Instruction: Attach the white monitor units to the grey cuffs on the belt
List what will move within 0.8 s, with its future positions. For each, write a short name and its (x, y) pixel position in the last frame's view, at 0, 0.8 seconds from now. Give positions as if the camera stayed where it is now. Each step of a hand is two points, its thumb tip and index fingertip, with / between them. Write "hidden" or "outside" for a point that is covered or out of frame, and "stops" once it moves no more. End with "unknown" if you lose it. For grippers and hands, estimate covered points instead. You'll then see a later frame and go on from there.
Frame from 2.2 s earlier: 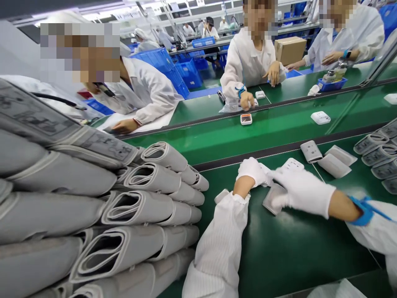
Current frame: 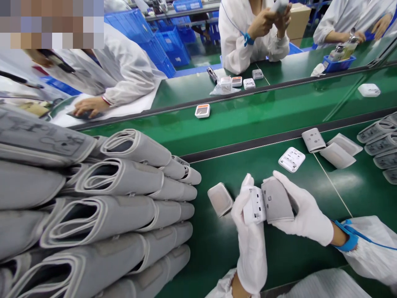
left hand: (256, 211)/(242, 192) (262, 219)/(254, 186)
right hand: (269, 219)/(274, 172) (272, 219)/(264, 181)

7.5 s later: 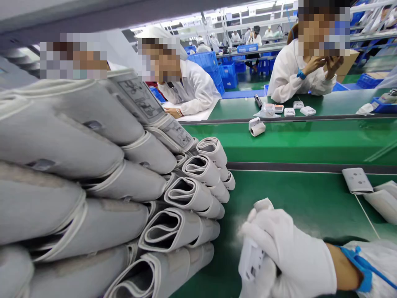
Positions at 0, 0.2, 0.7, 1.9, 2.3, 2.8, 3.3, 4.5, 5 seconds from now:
white monitor unit: (252, 258) (243, 240) (251, 231) (260, 215) (256, 216) (261, 224) (264, 224) (260, 218) (266, 224)
grey rolled cuff: (264, 207) (266, 219) (279, 199) (275, 225) (279, 216) (280, 224) (278, 225) (267, 246) (272, 251)
left hand: (272, 245)/(265, 218) (247, 228)/(247, 208) (262, 242)/(246, 204) (255, 206)/(255, 191) (255, 214)/(243, 192) (266, 240)/(255, 202) (274, 245)/(261, 203) (259, 217)/(258, 231) (256, 213)/(264, 232)
right hand: (260, 283)/(240, 235) (264, 242)/(250, 210) (283, 196)/(271, 180) (270, 239)/(266, 207) (271, 235)/(275, 197) (270, 238)/(274, 202) (268, 248)/(269, 205) (276, 235)/(270, 213) (276, 241)/(269, 221)

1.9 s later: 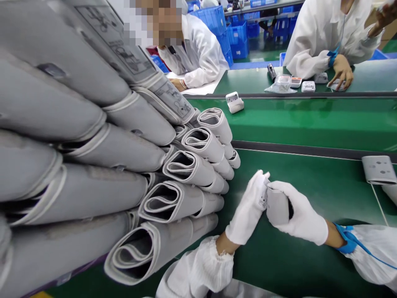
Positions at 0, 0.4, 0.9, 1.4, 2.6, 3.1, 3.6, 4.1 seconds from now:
white monitor unit: (263, 195) (259, 196) (264, 205) (266, 204) (263, 198) (268, 204) (267, 197) (256, 175)
grey rolled cuff: (278, 206) (284, 198) (283, 206) (281, 207) (268, 224) (272, 228) (275, 219) (268, 181)
left hand: (259, 186)/(260, 172) (258, 194)/(248, 172) (268, 220)/(259, 183) (275, 224)/(265, 184) (262, 198)/(260, 210) (259, 193)/(266, 211) (264, 199)/(271, 197) (257, 193)/(246, 171)
right hand: (271, 218)/(271, 188) (273, 215)/(281, 179) (272, 217)/(279, 184) (268, 225)/(274, 187) (277, 215)/(273, 195) (276, 220)/(271, 201) (287, 202)/(275, 190) (266, 190)/(263, 163)

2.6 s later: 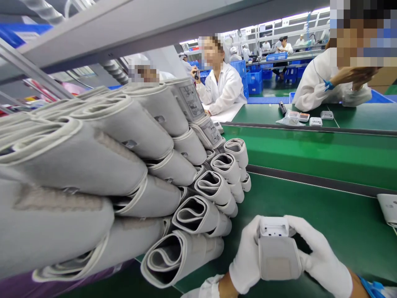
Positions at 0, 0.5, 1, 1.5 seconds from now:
white monitor unit: (274, 227) (278, 235) (277, 226) (266, 201)
grey rolled cuff: (279, 257) (283, 265) (286, 254) (279, 208)
left hand: (273, 225)/(270, 239) (269, 220)/(276, 242) (274, 228)/(281, 227) (267, 221)/(256, 196)
right hand: (288, 250)/(284, 224) (287, 257)/(281, 233) (298, 235)/(285, 219) (276, 218)/(273, 189)

